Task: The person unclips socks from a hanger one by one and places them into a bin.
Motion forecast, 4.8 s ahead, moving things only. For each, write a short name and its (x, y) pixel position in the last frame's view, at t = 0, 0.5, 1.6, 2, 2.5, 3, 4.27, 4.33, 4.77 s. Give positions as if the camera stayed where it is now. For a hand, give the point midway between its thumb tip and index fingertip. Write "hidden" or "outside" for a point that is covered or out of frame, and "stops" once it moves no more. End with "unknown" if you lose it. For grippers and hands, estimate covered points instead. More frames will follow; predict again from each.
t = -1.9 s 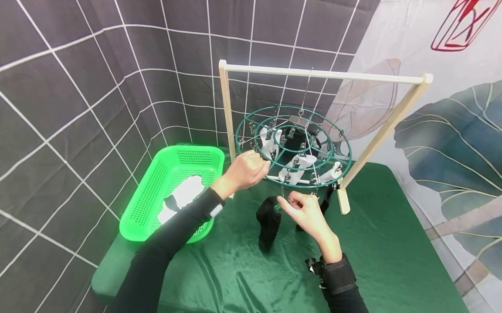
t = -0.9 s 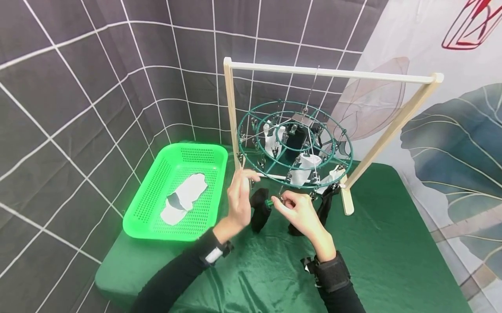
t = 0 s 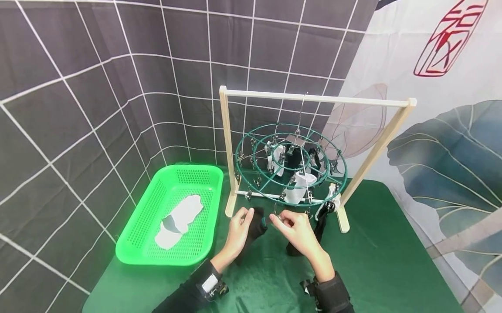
black sock: (256, 228) (257, 222) (203, 193) (198, 197) (201, 203) (204, 203) hidden hidden (189, 208)
left hand: (255, 217) (258, 212) (205, 184) (201, 185) (200, 192) (201, 195) (217, 165) (222, 163) (272, 185)

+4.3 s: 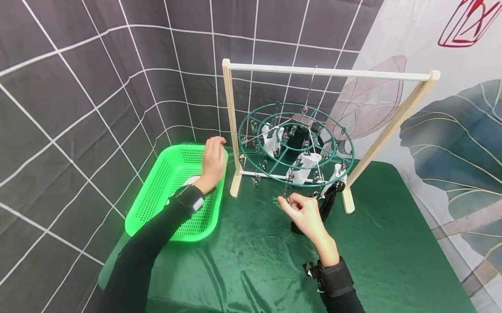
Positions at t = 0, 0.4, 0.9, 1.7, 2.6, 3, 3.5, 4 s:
black sock: (296, 228) (296, 228) (296, 228) (285, 213) (262, 221) (272, 208) (266, 212) (267, 207)
left hand: (226, 144) (277, 168) (274, 165) (283, 174) (266, 166) (267, 166) (264, 166) (262, 189)
right hand: (289, 206) (287, 205) (315, 197) (293, 197) (287, 200) stops

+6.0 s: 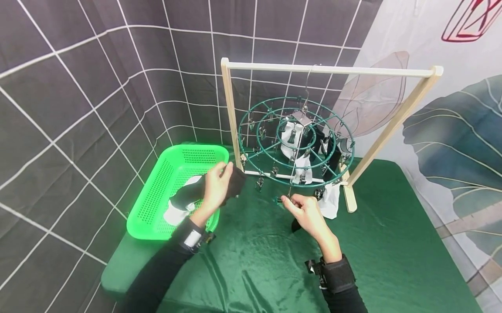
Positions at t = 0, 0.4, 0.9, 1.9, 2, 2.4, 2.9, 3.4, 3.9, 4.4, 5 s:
black sock: (234, 183) (207, 184) (206, 185) (208, 185) (208, 184) (207, 185) (203, 186) (196, 189) stops
left hand: (232, 170) (213, 168) (204, 182) (205, 181) (205, 181) (204, 180) (226, 150) (282, 174) (276, 173) (266, 163) (259, 156)
right hand: (294, 206) (295, 206) (294, 207) (295, 206) (295, 205) (295, 205) (295, 205) (293, 203) (299, 202) (305, 195) (297, 205)

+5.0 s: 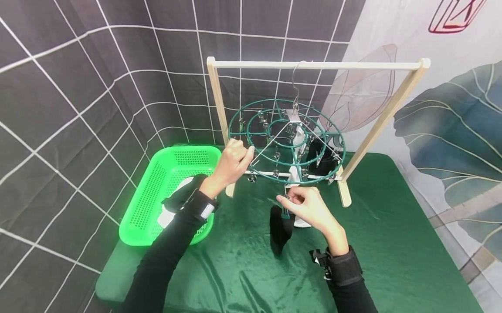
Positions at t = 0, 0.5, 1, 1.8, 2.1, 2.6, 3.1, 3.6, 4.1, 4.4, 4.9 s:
black sock: (280, 229) (274, 223) (271, 224) (263, 221) (263, 221) (261, 218) (262, 217) (238, 199) (197, 189) stops
left hand: (250, 156) (250, 158) (232, 169) (266, 211) (265, 215) (260, 213) (258, 212) (234, 192) (197, 175) (192, 181) (193, 180)

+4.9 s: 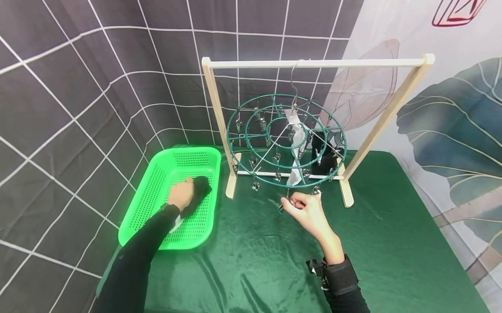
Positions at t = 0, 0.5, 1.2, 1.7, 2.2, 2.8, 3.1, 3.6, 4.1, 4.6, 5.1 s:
black sock: (198, 191) (197, 191) (190, 196) (173, 208) stops
white sock: (314, 203) (314, 203) (314, 203) (314, 203) (314, 203) (285, 222) (279, 228) (261, 226) (262, 223) (259, 220) (257, 219)
left hand: (192, 182) (191, 182) (215, 156) (260, 165) (255, 163) (246, 152) (243, 145) (238, 144) (247, 181) (263, 199) (265, 203)
right hand: (294, 207) (294, 207) (292, 206) (282, 207) (316, 192) (305, 205) (303, 208) (288, 209) stops

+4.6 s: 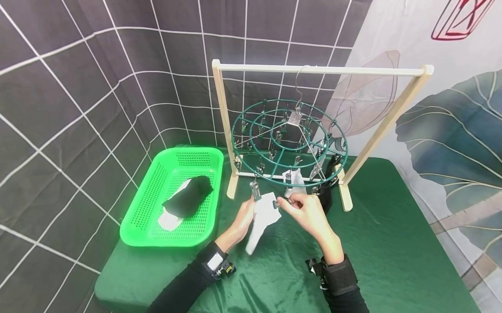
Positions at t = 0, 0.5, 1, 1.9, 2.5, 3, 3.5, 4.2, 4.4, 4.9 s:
white sock: (263, 218) (260, 217) (261, 217) (208, 189) (199, 187) stops
left hand: (265, 199) (267, 204) (266, 204) (219, 178) (198, 180) (198, 181) (198, 180) (197, 179) (196, 179) (198, 172)

